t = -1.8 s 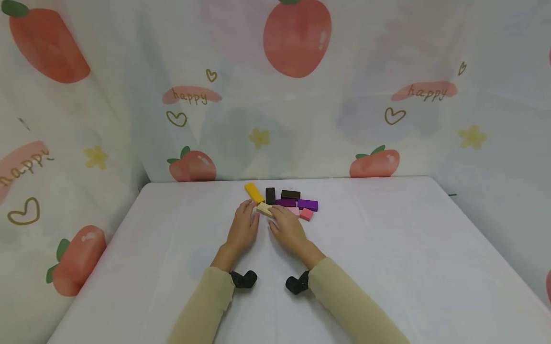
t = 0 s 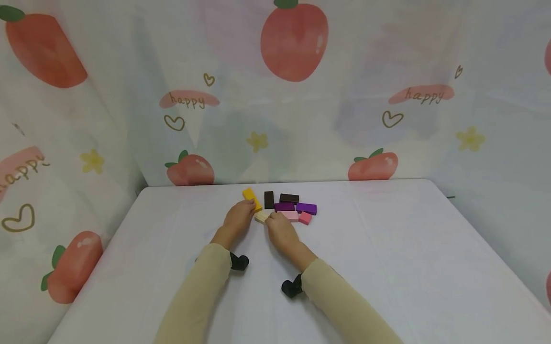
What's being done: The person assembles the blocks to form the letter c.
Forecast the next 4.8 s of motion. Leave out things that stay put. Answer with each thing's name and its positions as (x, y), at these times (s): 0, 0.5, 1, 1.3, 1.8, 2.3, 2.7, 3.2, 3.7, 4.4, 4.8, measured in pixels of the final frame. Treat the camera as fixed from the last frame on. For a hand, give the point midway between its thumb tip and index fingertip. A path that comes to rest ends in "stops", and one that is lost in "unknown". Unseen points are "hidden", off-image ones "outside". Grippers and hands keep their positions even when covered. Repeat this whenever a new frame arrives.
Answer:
long yellow block: (252, 199) (250, 203) (250, 211) (249, 214) (249, 222) (250, 230) (252, 237) (254, 244) (254, 251) (255, 257) (255, 258)
cream wooden block: (263, 216) (265, 224) (267, 231) (267, 234) (268, 239) (271, 249) (273, 255) (275, 262) (278, 270) (280, 274) (280, 276)
left hand: (265, 207) (263, 213) (262, 220) (261, 224) (261, 232) (262, 241) (263, 249) (264, 256) (263, 263) (264, 270) (264, 270)
right hand: (278, 223) (281, 230) (284, 237) (284, 239) (284, 245) (286, 254) (288, 261) (293, 270) (296, 276) (297, 282) (298, 285)

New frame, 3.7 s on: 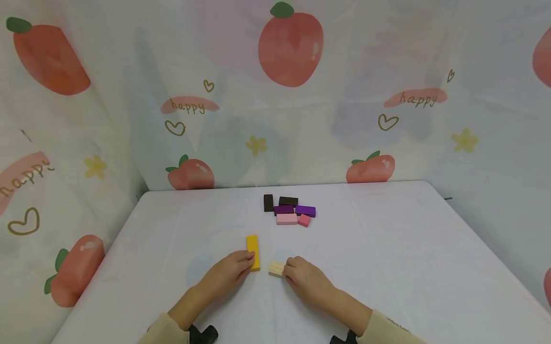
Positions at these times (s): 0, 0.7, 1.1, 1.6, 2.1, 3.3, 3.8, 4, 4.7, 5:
cream wooden block: (277, 270) (279, 275) (279, 277) (281, 278) (281, 279) (280, 281) (276, 286) (274, 289) (267, 291) (265, 291)
right hand: (295, 277) (296, 283) (297, 285) (298, 287) (298, 287) (296, 289) (292, 295) (290, 297) (282, 301) (280, 301)

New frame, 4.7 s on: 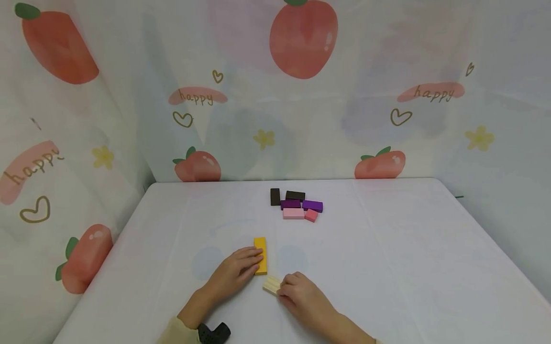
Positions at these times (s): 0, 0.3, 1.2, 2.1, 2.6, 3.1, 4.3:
right hand: (289, 297) (286, 296) (281, 295) (278, 295) (277, 296) (276, 295) (290, 273)

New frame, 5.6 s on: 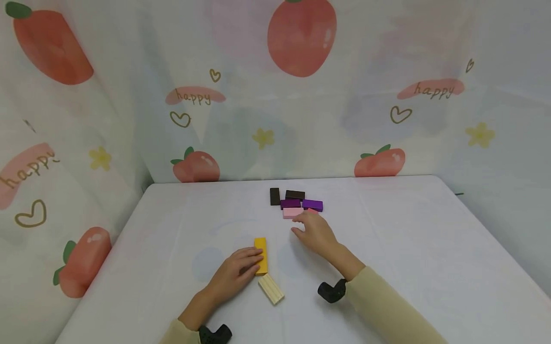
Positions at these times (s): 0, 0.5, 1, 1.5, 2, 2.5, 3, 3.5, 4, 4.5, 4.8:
light pink rectangular block: (292, 213) (292, 213) (289, 213) (288, 213) (287, 215) (283, 218) (279, 222) (276, 224) (273, 227) stops
right hand: (302, 225) (305, 217) (303, 216) (300, 214) (299, 217) (295, 220) (291, 224) (287, 227) (284, 229) stops

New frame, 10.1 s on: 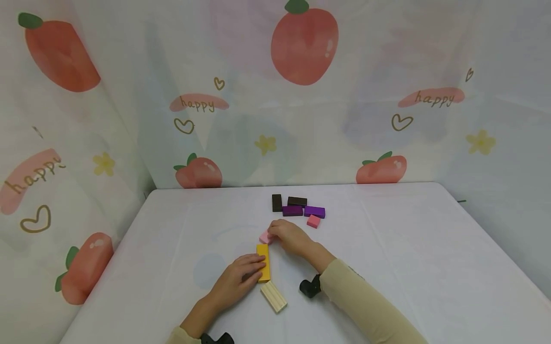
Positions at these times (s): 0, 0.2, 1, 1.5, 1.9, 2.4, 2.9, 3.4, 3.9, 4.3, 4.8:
bright violet block: (314, 212) (314, 212) (314, 212) (314, 212) (314, 212) (314, 212) (314, 211) (313, 212) (319, 211) (325, 212) (330, 215)
right hand: (281, 237) (280, 238) (282, 233) (292, 227) (300, 222) (316, 213) (329, 211) (328, 213) (333, 213) (340, 214) (345, 217)

